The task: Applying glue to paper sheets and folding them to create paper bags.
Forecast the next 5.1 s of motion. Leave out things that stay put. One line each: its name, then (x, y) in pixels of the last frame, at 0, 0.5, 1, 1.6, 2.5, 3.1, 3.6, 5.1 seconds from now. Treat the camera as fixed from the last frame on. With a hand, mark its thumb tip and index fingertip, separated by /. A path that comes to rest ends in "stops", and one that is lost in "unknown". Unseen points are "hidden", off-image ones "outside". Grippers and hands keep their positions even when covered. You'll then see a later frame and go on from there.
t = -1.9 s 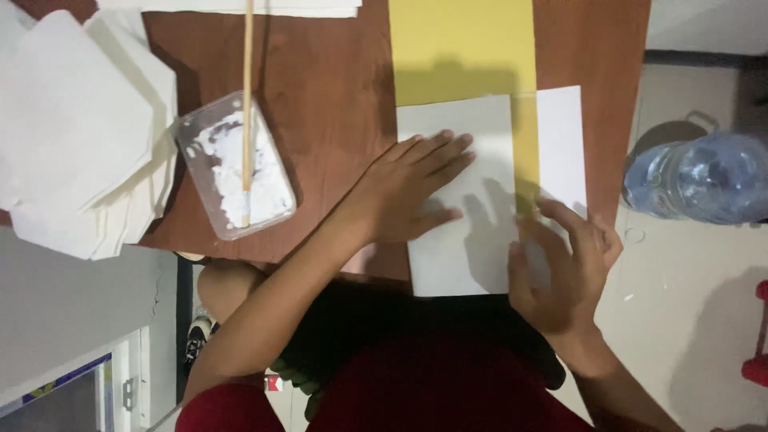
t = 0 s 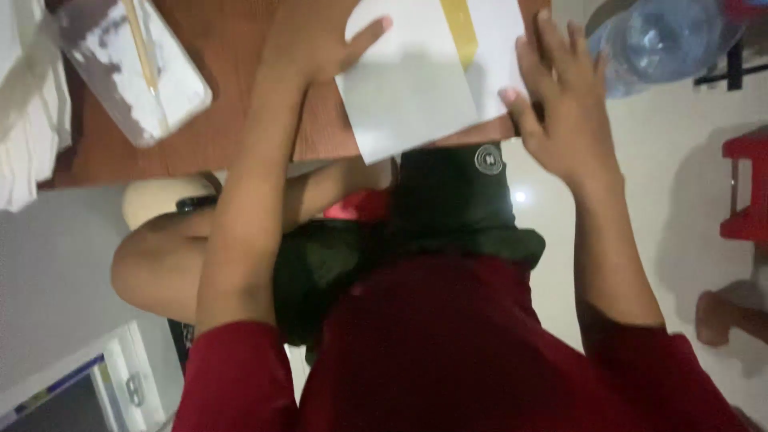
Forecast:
white paper sheet folded into a bag: (430, 54) (432, 72) (435, 74) (400, 64) (388, 70) (390, 67) (393, 62) (408, 61)
yellow cardboard template: (458, 24) (454, 38) (468, 27) outside outside outside outside outside
left hand: (386, 30)/outside (390, 41)/outside (407, 1)/outside outside (430, 15)/outside (412, 12)/outside (392, 56)/outside (396, 46)/outside
right hand: (508, 102)/(517, 51) (514, 85)/(544, 15) (495, 129)/(514, 90) (472, 146)/(452, 114) (459, 100)/(462, 51) (454, 106)/(446, 53) (446, 95)/(437, 22) (466, 146)/(509, 73)

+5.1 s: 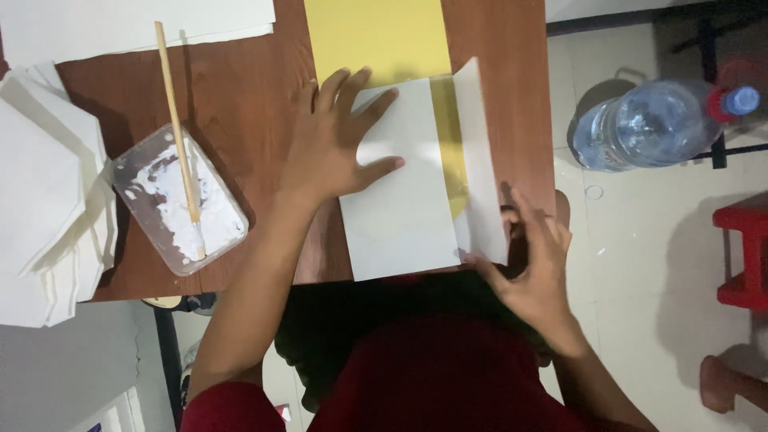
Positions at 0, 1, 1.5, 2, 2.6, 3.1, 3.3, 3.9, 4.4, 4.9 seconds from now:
white paper sheet folded into a bag: (414, 175) (399, 184) (396, 182) (397, 181) (395, 181) (399, 178) (392, 175) (388, 183) (399, 165) (401, 169)
left hand: (403, 160)/(392, 93) (407, 157)/(400, 90) (403, 161)/(391, 94) (403, 162)/(392, 98) (404, 163)/(390, 94) (418, 137)/(398, 97) (430, 120)/(401, 87) (426, 118)/(404, 78) (406, 116)/(409, 79) (403, 111)/(409, 78)
right hand: (471, 251)/(508, 188) (441, 258)/(433, 211) (452, 211)/(455, 163) (442, 202)/(449, 156) (433, 212)/(439, 159) (424, 213)/(441, 154) (420, 224)/(440, 158) (432, 316)/(431, 255) (439, 222)/(443, 169) (446, 292)/(447, 240)

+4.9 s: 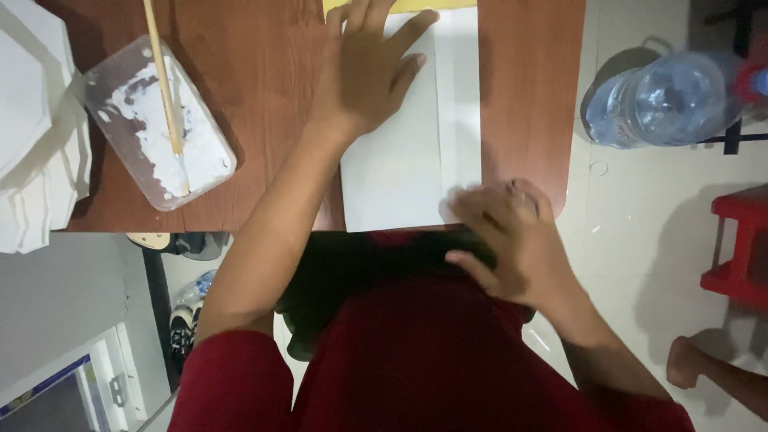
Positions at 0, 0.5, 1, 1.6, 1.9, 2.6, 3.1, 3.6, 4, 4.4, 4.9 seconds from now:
white paper sheet folded into a bag: (410, 120) (410, 121) (407, 121) (405, 128) (409, 129) (457, 134) (412, 144) (387, 174) (426, 199) (437, 139) (426, 140)
yellow cardboard template: (420, 4) (420, 4) (420, 4) (420, 4) (420, 4) (420, 4) (420, 4) (420, 4) (420, 4) (424, 7) (404, 2)
wooden glue brush: (161, 70) (161, 70) (161, 70) (161, 70) (161, 70) (161, 70) (137, 57) (137, 94) (251, 121) (594, 94) (555, 111)
left hand: (418, 57)/(428, 17) (419, 57)/(427, 19) (446, 86)/(422, 25) (443, 87)/(422, 25) (441, 70)/(426, 31) (442, 82)/(434, 37) (322, 18)/(302, 4) (392, 52)/(390, 43) (459, 97)/(436, 37) (453, 108)/(442, 43) (450, 117)/(433, 27)
right hand: (446, 253)/(452, 200) (440, 241)/(452, 176) (476, 185)/(465, 148) (456, 260)/(453, 219) (459, 232)/(472, 211) (531, 193)/(535, 179) outside/(164, 5) (144, 27)/(172, 38) (294, 109)/(296, 91) (729, 162)/(696, 142) (563, 112)/(551, 100)

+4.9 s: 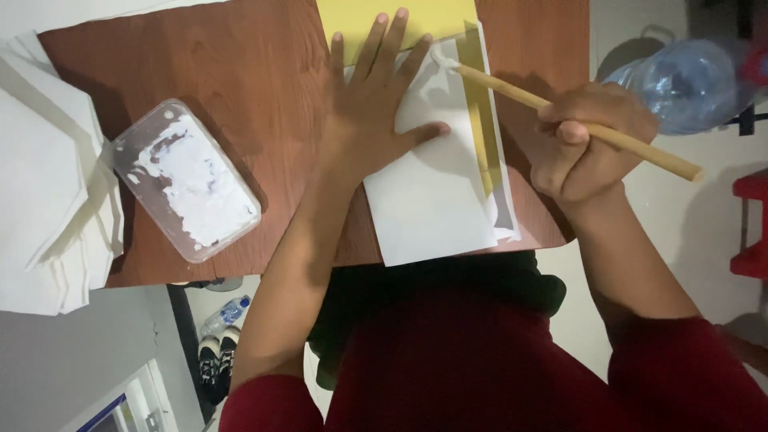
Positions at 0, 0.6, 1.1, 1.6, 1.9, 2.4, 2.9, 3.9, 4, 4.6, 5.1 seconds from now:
wooden glue brush: (564, 115) (583, 34) (547, 7) (602, 31) (606, 59) (604, 79) (586, 93) (649, 105) (665, 97) (627, 61) (588, 2)
left hand: (453, 124)/(429, 37) (455, 142)/(426, 27) (454, 140)/(422, 31) (451, 141)/(423, 29) (452, 139)/(421, 29) (456, 153)/(424, 30) (451, 148)/(422, 31) (449, 169)/(421, 53) (448, 171)/(425, 50) (451, 164)/(422, 46) (452, 164)/(418, 46)
right hand: (573, 118)/(558, 104) (660, 7)/(625, 1) outside (590, 49)/(571, 37) (610, 52)/(590, 46) (599, 66)/(574, 80) (587, 73)/(564, 95) (616, 99)/(626, 93) (660, 93)/(632, 77) (631, 41)/(597, 54) (575, 3)/(551, 20)

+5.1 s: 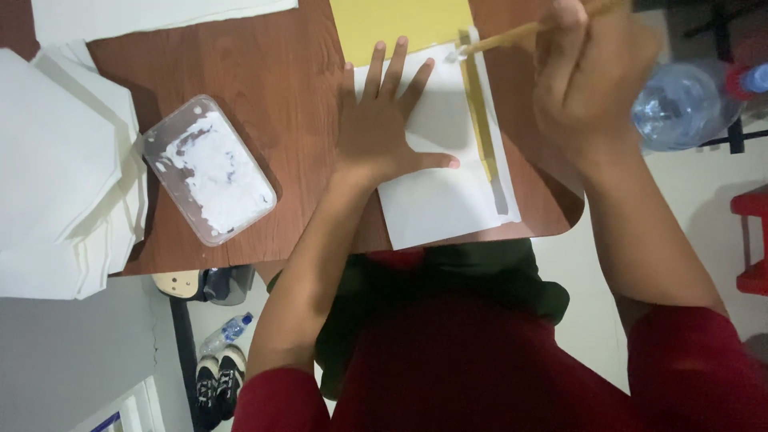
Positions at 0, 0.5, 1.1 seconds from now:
wooden glue brush: (576, 12) (616, 91) (628, 102)
right hand: (564, 12)/(546, 29) (610, 80)/(588, 80) (614, 88)/(583, 102)

